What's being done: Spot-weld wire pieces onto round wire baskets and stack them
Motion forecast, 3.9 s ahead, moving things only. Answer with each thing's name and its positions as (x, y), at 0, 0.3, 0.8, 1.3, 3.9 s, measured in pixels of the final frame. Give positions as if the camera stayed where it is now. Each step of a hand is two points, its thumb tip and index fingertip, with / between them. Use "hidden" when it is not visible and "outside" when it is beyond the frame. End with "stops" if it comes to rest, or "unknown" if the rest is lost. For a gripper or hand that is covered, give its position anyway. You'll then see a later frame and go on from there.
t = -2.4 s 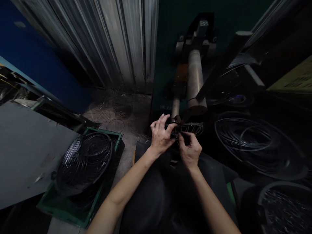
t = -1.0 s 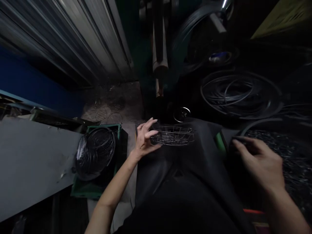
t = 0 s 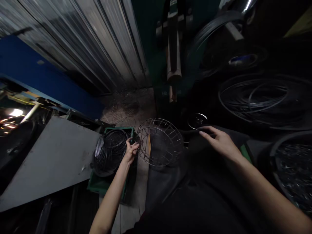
round wire basket: (159, 143) (160, 144) (161, 143) (156, 137) (192, 139)
left hand: (139, 144)/(132, 138) (139, 145)/(132, 138) (138, 146)/(132, 139) (134, 143)/(123, 136) (160, 139)/(149, 133)
right hand: (200, 132)/(199, 130) (192, 130)/(189, 128) (189, 131)/(187, 129) (195, 129)/(193, 126) (231, 131)/(234, 133)

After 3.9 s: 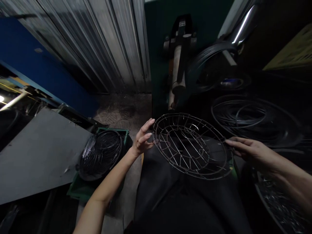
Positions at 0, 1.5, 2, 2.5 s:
round wire basket: (189, 146) (211, 105) (201, 99) (198, 110)
left hand: (159, 144)/(150, 136) (171, 124)/(150, 97) (166, 121)/(151, 95) (165, 121)/(149, 96)
right hand: (224, 142)/(225, 144) (271, 74)/(271, 89) (258, 76)/(262, 82) (245, 89)/(253, 92)

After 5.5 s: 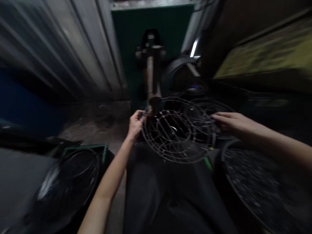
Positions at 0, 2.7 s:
round wire basket: (176, 130) (183, 127)
right hand: (209, 119)/(211, 120) (212, 118)/(216, 107)

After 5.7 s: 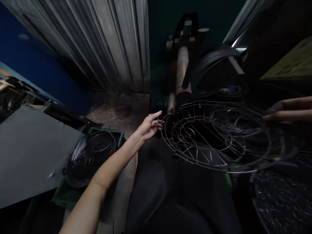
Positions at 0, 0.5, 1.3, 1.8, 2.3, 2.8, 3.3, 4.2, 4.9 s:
round wire basket: (214, 136) (216, 143) (153, 141) (150, 133) (144, 122) (147, 114) (151, 115) (159, 110) (160, 117)
left hand: (163, 111)/(162, 114) (164, 115)/(159, 118) (123, 139)/(110, 129) (117, 128)/(104, 122) (111, 111)/(99, 105) (119, 110)/(103, 108) (124, 109)/(108, 108) (140, 99)/(127, 97) (132, 113)/(119, 110)

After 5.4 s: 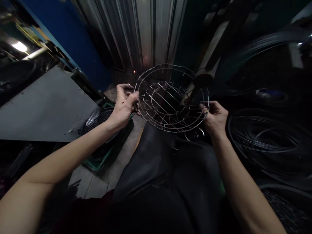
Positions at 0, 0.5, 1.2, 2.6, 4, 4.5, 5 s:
round wire basket: (171, 99) (170, 99) (165, 99) (165, 97) (161, 95) (147, 102) (132, 138)
left hand: (139, 91)/(131, 87) (137, 87)/(130, 86) (132, 90)/(126, 89) (132, 91)/(129, 90) (133, 69)/(120, 69) (140, 61)/(122, 47) (135, 128)/(131, 119)
right hand: (199, 105)/(200, 105) (199, 104)/(205, 103) (193, 105)/(199, 107) (195, 104)/(201, 106) (188, 106)/(191, 109) (167, 128)/(168, 129) (133, 135)/(137, 133)

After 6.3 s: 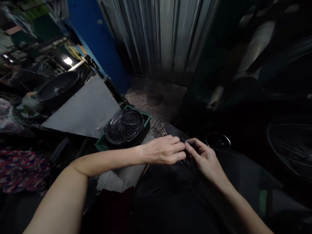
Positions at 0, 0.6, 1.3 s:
round wire basket: (167, 136) (161, 138) (157, 142)
left hand: (180, 153)/(177, 153) (180, 159)/(179, 156) (180, 163)/(179, 159)

